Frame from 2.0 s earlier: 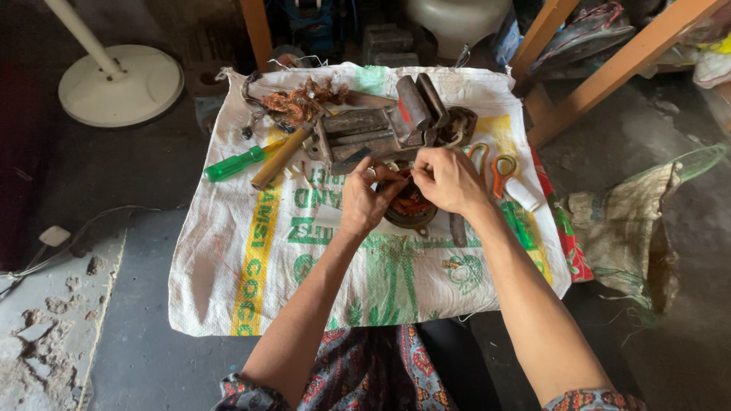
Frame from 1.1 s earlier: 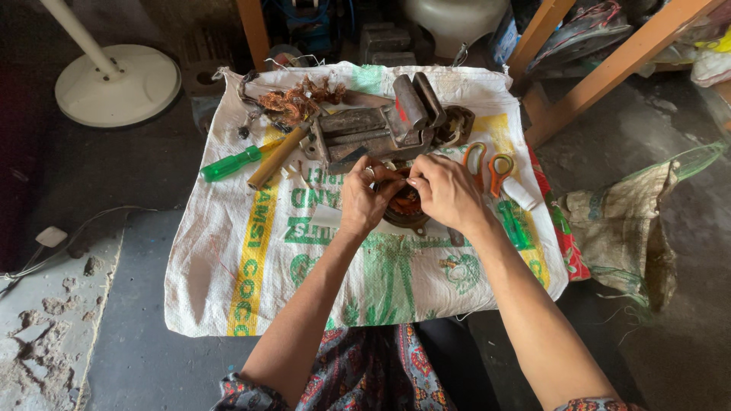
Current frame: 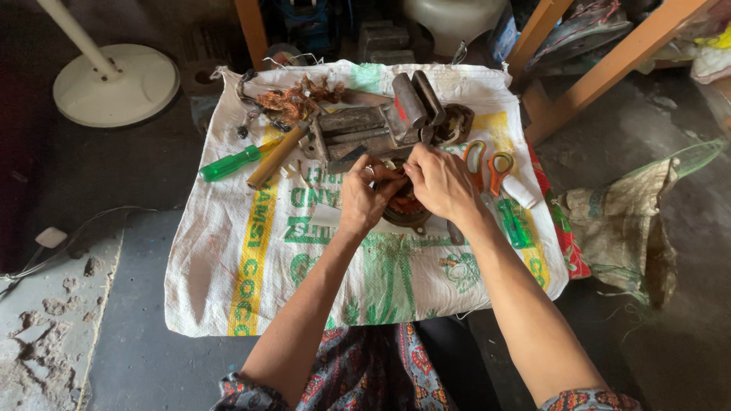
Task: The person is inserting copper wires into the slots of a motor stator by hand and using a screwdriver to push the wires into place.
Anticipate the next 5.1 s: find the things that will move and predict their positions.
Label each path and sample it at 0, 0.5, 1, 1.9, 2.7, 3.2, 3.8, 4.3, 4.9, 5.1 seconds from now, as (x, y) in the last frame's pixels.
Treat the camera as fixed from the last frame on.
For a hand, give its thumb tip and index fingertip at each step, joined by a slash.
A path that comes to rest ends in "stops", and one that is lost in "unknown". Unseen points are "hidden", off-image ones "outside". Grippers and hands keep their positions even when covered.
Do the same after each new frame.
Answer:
left hand: (402, 184)/(398, 173) (399, 183)/(395, 173) (408, 191)/(393, 165) (406, 182)/(401, 172) (406, 185)/(401, 176) (403, 182)/(395, 182) (404, 183)/(398, 176) (395, 194)/(372, 154) (376, 198)/(365, 174) (378, 197)/(372, 181)
right hand: (408, 165)/(416, 165) (410, 167)/(418, 166) (414, 166)/(423, 166) (413, 170)/(419, 167) (415, 175)/(420, 172) (406, 177)/(414, 177) (410, 162)/(416, 163) (417, 174)/(416, 153) (402, 183)/(401, 172) (401, 181)/(403, 176)

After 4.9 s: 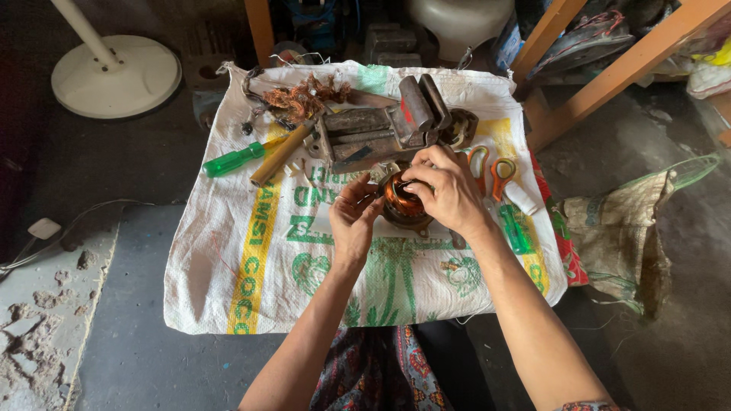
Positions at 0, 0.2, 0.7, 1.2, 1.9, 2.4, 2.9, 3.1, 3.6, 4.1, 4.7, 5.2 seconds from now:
left hand: (380, 201)/(370, 177) (383, 201)/(377, 185) (394, 203)/(383, 184) (392, 206)/(388, 196) (404, 189)/(398, 175) stops
right hand: (407, 187)/(407, 176) (407, 185)/(409, 180) (400, 165)/(408, 177) (412, 184)/(403, 171) (414, 179)/(409, 175) (412, 181)/(409, 176) (410, 182)/(409, 180) (414, 185)/(409, 182) (405, 182)/(410, 175) (413, 173)/(412, 173) (411, 187)/(402, 168) (406, 185)/(406, 176)

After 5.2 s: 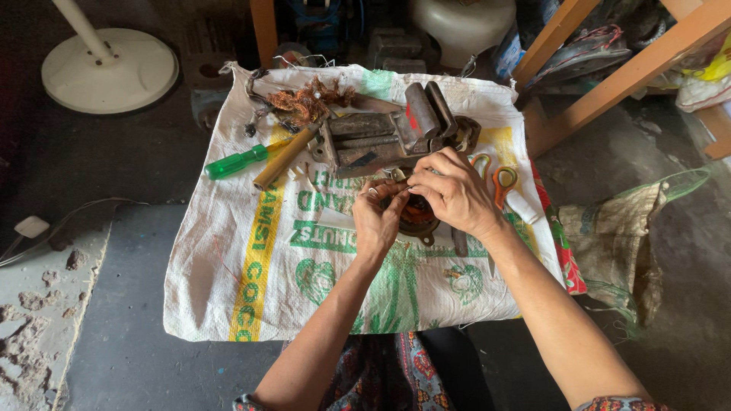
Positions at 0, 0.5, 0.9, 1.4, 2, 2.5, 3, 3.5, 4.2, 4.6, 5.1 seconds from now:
right hand: (413, 190)/(413, 181) (411, 177)/(418, 189) (425, 198)/(415, 179) (422, 185)/(414, 181) (412, 192)/(417, 184) (416, 175)/(419, 185) (424, 192)/(417, 178) (419, 193)/(415, 185) (414, 189)/(421, 190) (418, 173)/(419, 181) (417, 193)/(413, 182)

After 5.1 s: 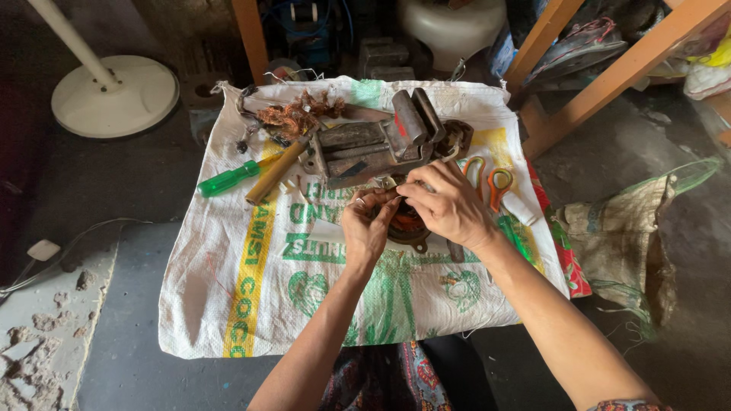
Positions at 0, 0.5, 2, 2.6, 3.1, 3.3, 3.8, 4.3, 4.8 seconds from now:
motor stator's copper wires: (404, 210) (405, 213) (398, 208) (396, 201) (394, 199) (385, 204) (404, 205) stops
left hand: (396, 201)/(395, 195) (396, 202)/(396, 194) (402, 238)/(386, 212) (387, 234)/(386, 208) (385, 232)/(386, 207) (384, 231)/(389, 209) (373, 221)/(373, 205) (385, 197)/(383, 196) (382, 201)/(380, 196)
right hand: (406, 201)/(401, 190) (404, 190)/(413, 189) (400, 196)/(401, 192) (395, 223)/(392, 216) (403, 223)/(389, 209) (398, 217)/(387, 212) (406, 229)/(415, 211) (396, 226)/(404, 212) (396, 222)/(402, 215)

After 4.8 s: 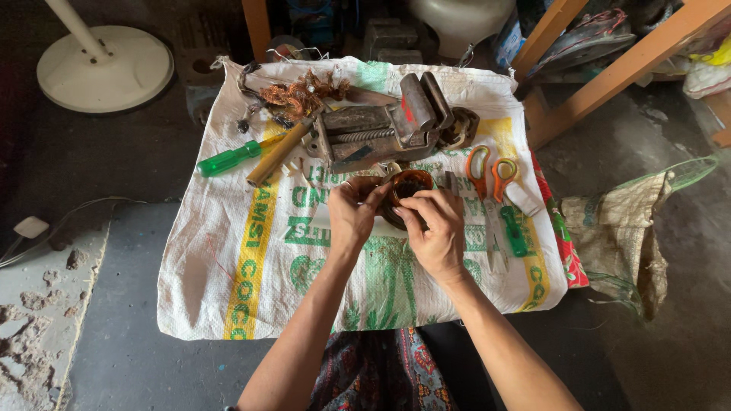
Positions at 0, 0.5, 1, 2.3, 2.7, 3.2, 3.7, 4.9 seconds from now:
left hand: (384, 188)/(382, 182) (393, 210)/(395, 187) (389, 210)/(392, 195) (382, 202)/(382, 195) (379, 205)/(376, 200) (379, 206)/(380, 203) (374, 200)/(374, 199) (401, 185)/(398, 181)
right hand: (399, 209)/(405, 202) (404, 186)/(403, 184) (397, 193)/(401, 190) (403, 208)/(406, 187) (394, 212)/(399, 197) (392, 209)/(392, 190) (392, 210)/(394, 202) (441, 162)/(440, 162)

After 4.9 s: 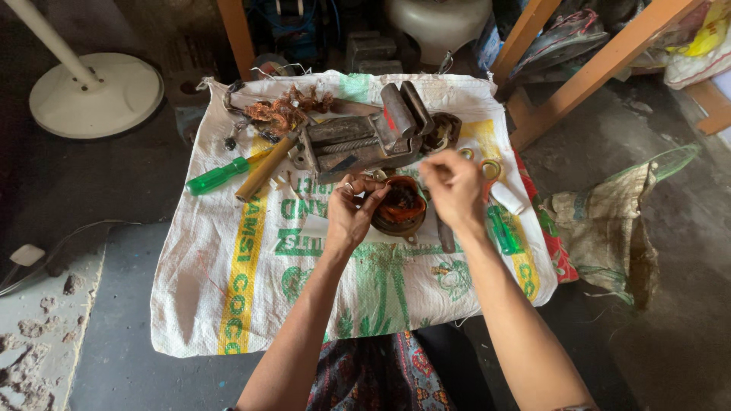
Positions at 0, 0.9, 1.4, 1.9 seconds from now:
orange-handled scissors: (489, 179) (465, 187) (428, 195) (478, 177)
left hand: (386, 192)/(383, 188) (361, 197)/(352, 182) (367, 212)/(370, 207) (372, 218)/(379, 217)
right hand: (424, 168)/(424, 167) (460, 205)/(482, 176) (464, 197)/(471, 191) (498, 171)/(462, 185)

